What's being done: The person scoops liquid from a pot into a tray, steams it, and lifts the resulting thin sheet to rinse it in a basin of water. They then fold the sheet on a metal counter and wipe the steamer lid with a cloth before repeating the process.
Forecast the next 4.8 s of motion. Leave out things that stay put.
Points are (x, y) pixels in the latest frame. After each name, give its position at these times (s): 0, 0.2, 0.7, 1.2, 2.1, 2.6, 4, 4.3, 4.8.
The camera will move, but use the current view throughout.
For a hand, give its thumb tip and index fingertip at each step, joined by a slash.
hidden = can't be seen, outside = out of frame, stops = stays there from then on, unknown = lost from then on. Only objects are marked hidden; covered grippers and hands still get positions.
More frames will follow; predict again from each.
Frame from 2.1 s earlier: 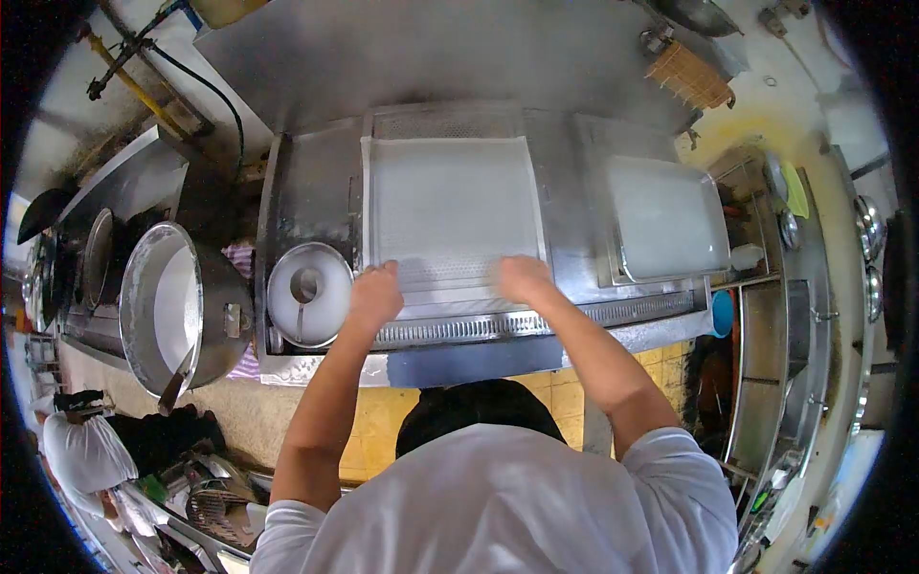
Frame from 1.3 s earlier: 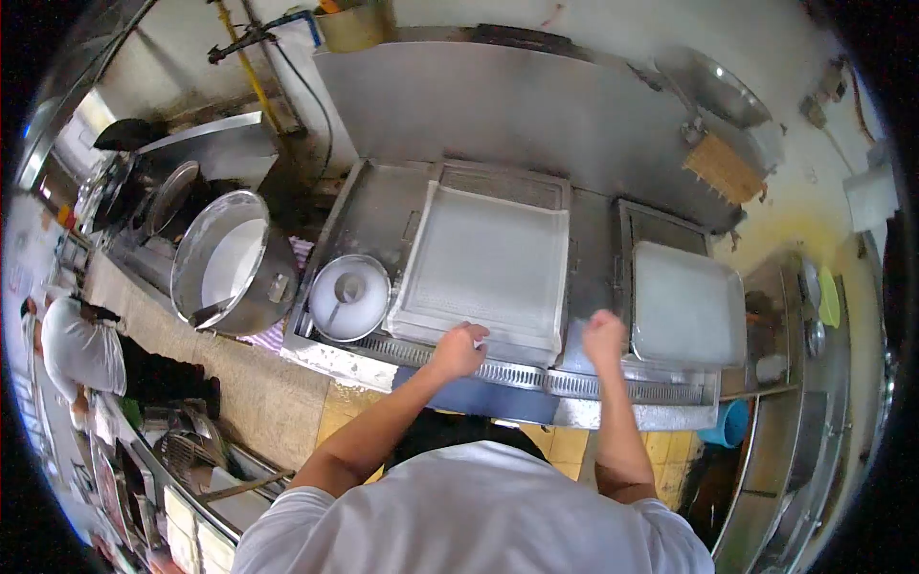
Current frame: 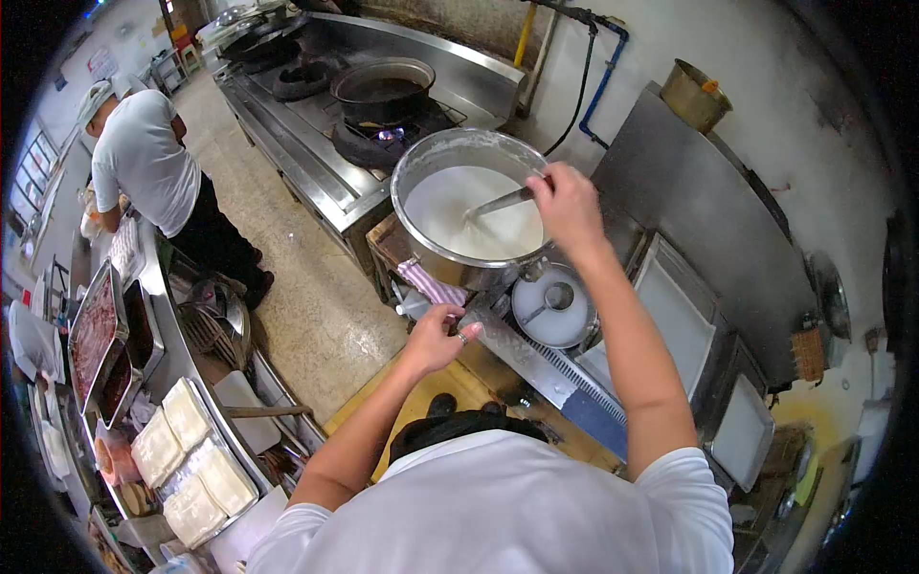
long ladle with wooden handle: (501, 202) (524, 212) (538, 241) (508, 233) (502, 230) (520, 245) (519, 240) (534, 236) (571, 243)
left hand: (474, 328)/(458, 313) (485, 316)/(471, 300) (604, 563)/(627, 428) (663, 534)/(634, 441) (477, 264)/(466, 251) (474, 262)/(466, 254) (478, 260)/(471, 255) (480, 260)/(471, 253) (596, 300)/(611, 289)
right hand: (541, 184)/(543, 175) (563, 219)/(567, 220) (587, 252)/(586, 250) (548, 261)/(548, 263) (536, 263)/(538, 267) (556, 255)/(567, 251) (551, 263)/(559, 284) (571, 281)/(571, 300) (626, 327)/(614, 307)

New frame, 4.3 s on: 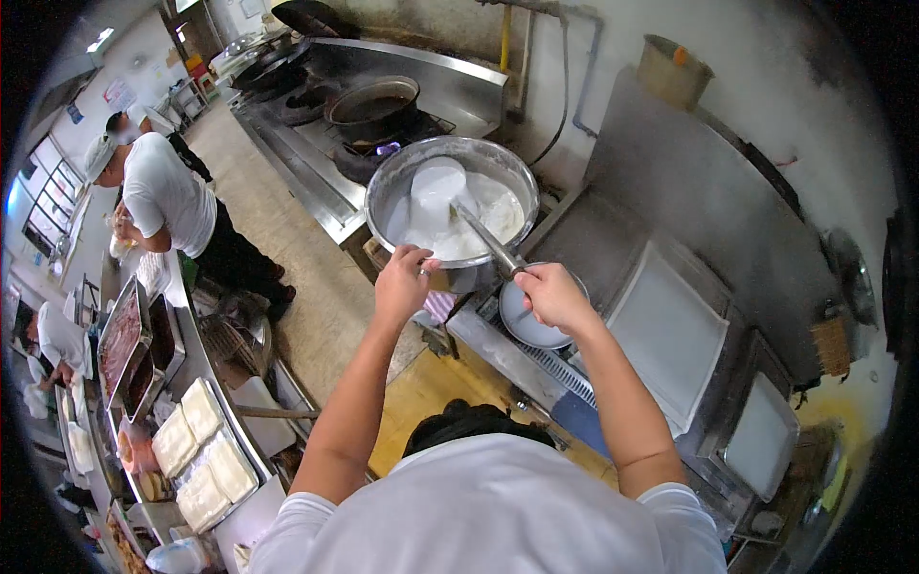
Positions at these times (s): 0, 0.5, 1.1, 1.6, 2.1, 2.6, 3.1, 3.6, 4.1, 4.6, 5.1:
long ladle with wooden handle: (481, 232) (510, 237) (488, 162) (454, 169) (398, 160) (375, 203) (376, 210) (377, 214) (390, 184) stops
small metal scoop cup: (545, 296) (545, 296) (545, 296) (564, 271) (491, 144) (461, 172) (436, 206) (452, 182) (570, 215) (680, 324) (690, 347)
left hand: (434, 261)/(428, 254) (553, 294)/(565, 281) (497, 177)/(505, 164) (449, 146)/(443, 137) (386, 140)/(380, 136) (366, 189)/(365, 174) (374, 198)/(372, 179) (380, 200)/(363, 182) (432, 239)/(421, 256) (591, 339)/(587, 339) (614, 358)/(611, 357)
right hand: (520, 275)/(522, 295) (572, 319)/(566, 299) (526, 305)/(525, 308) (556, 281)/(550, 282) (508, 179)/(508, 181) (475, 192)/(478, 193) (455, 217)/(460, 220) (472, 201)/(472, 209) (591, 243)/(586, 252) (678, 345)/(678, 356) (683, 367)/(684, 370)

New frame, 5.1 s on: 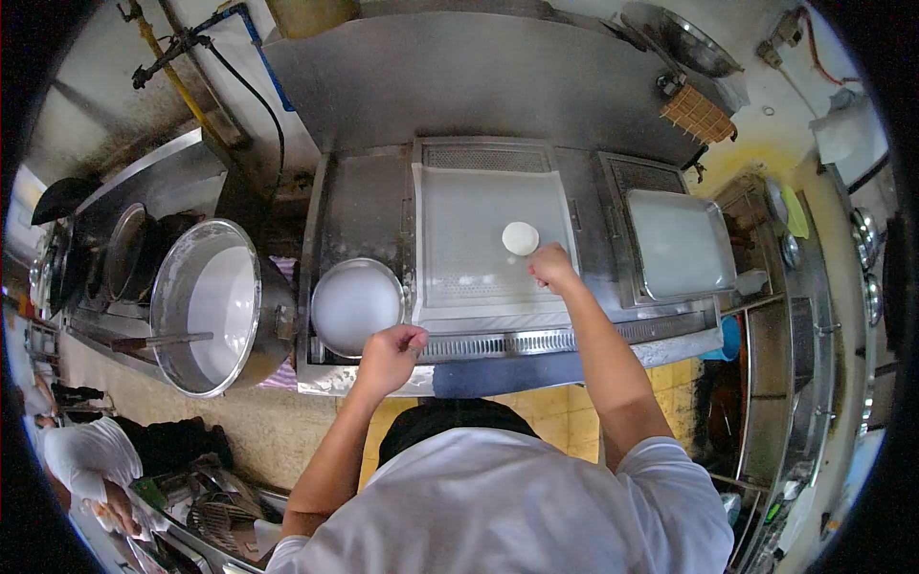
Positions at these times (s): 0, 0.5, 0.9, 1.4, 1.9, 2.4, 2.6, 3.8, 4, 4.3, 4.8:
small metal scoop cup: (520, 240) (525, 256) (538, 243) (535, 186) (552, 196) (560, 208) (568, 210) (404, 275) (369, 297) (352, 303) (337, 314)
left hand: (422, 339)/(422, 336) (404, 335)/(404, 333) (390, 336)/(393, 334) (436, 312)/(436, 305) (492, 259)/(462, 234) (502, 219)/(468, 194) (521, 234)/(492, 203) (354, 329)/(349, 321) (352, 347)/(353, 346) (347, 371)/(341, 361) (363, 421)/(351, 414)
right hand: (528, 262)/(531, 265) (531, 278)/(531, 285) (547, 268)/(551, 270) (539, 224)/(542, 208) (556, 252)/(554, 221) (565, 260)/(561, 232) (572, 262)/(569, 235) (423, 316)/(415, 307) (385, 324)/(378, 322) (362, 332)/(366, 322) (370, 412)/(360, 396)

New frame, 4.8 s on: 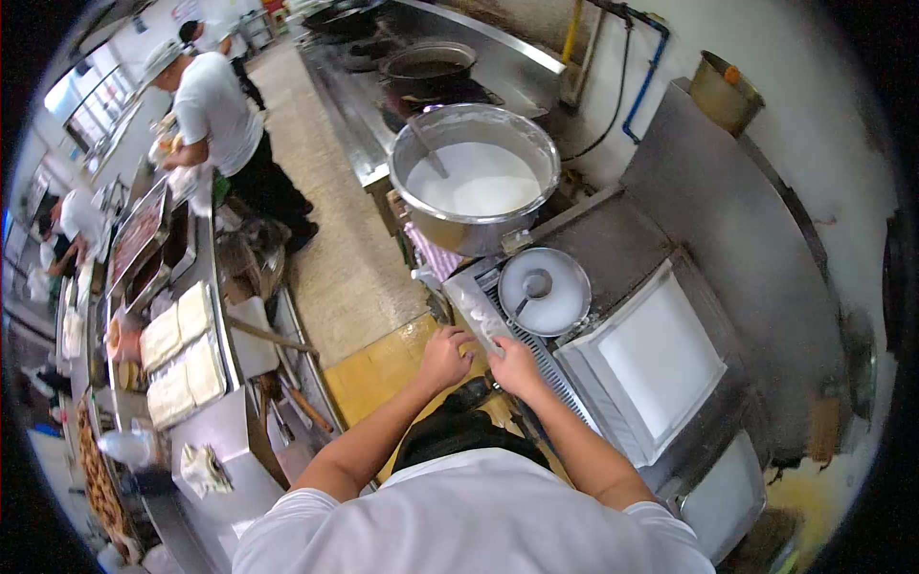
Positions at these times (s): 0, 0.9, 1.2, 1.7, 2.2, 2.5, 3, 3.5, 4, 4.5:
steel steamer lid: (223, 474) (223, 474) (223, 474) (219, 475) (264, 453) (428, 458) (652, 446) (699, 377) (675, 344) (670, 339)
crumpled off-white rag: (204, 469) (204, 469) (204, 469) (202, 476) (238, 453) (395, 460) (678, 432) (732, 366) (708, 325) (701, 324)
left hand: (472, 353)/(471, 339) (267, 481)/(257, 472) (222, 508)/(216, 502) (220, 513)/(215, 506) (262, 507)/(255, 495) (383, 529)/(383, 518) (580, 485)/(589, 468) (586, 363)/(588, 350) (589, 324)/(593, 314) (591, 324)/(595, 316)
right hand: (491, 354)/(495, 338) (275, 471)/(268, 450) (204, 487)/(194, 471) (198, 477)/(194, 467) (251, 469)/(247, 457) (418, 488)/(429, 479) (685, 455)/(697, 454) (739, 376)/(749, 382) (713, 330)/(724, 338) (704, 327)/(713, 334)

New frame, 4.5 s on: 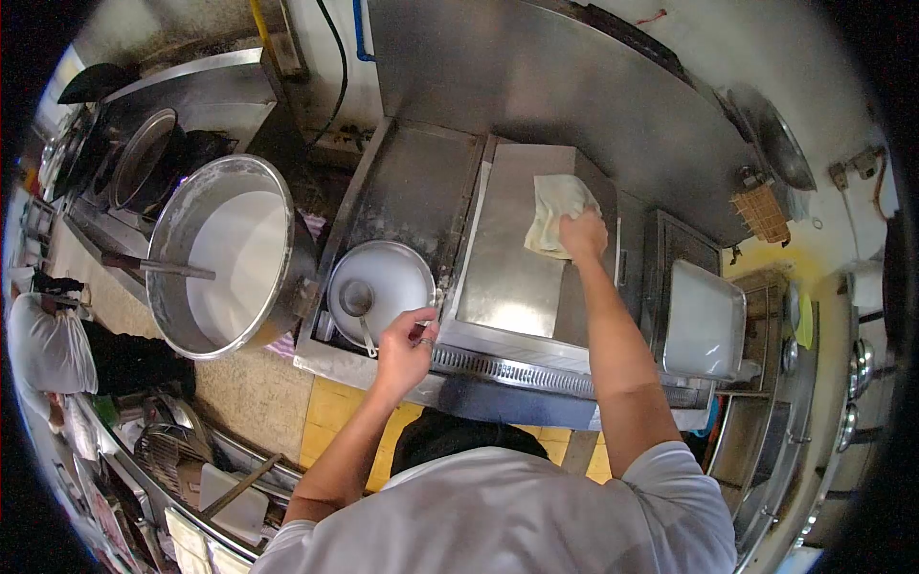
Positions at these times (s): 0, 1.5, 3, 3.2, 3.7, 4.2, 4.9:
thin white steaming cloth: outside outside outside outside outside outside (647, 482)
left hand: (435, 326)/(433, 314) (492, 509)/(476, 500) outside outside outside outside (681, 496)/(691, 489)
right hand: (567, 217)/(583, 214) (504, 497)/(493, 485) outside outside outside (488, 544)/(488, 546) (691, 474)/(697, 454)

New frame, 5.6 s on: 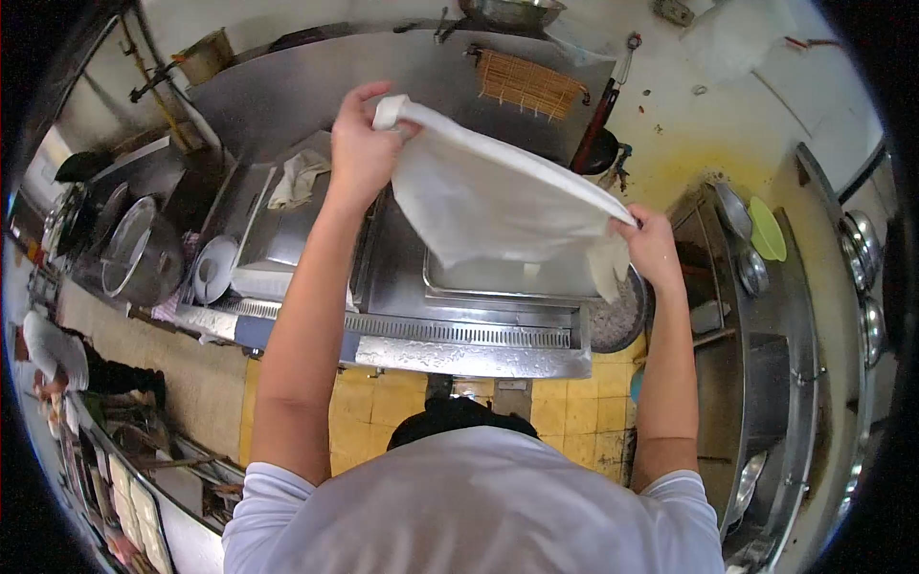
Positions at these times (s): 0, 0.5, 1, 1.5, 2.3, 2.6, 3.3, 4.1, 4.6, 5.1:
thin white steaming cloth: (503, 194) (508, 221) (514, 230) (527, 227) (518, 203) (537, 223) (510, 204) (510, 260) (505, 233) (526, 242)
left hand: (411, 123)/(392, 90) (463, 264)/(464, 251) (461, 268)/(460, 264) (515, 228)/(515, 220) (498, 133)/(509, 119) (530, 165)/(547, 155) (497, 119)/(502, 109) (476, 268)/(470, 265) (448, 170)/(448, 164) (497, 225)/(489, 226)
right hand: (614, 225)/(613, 221) (524, 266)/(529, 243) (537, 275)/(539, 271) (539, 244)/(536, 235) (535, 233)/(528, 233) (538, 198)/(527, 186) (548, 242)/(543, 235) (558, 273)/(558, 273) (563, 251)/(558, 247) (585, 81)/(591, 79)

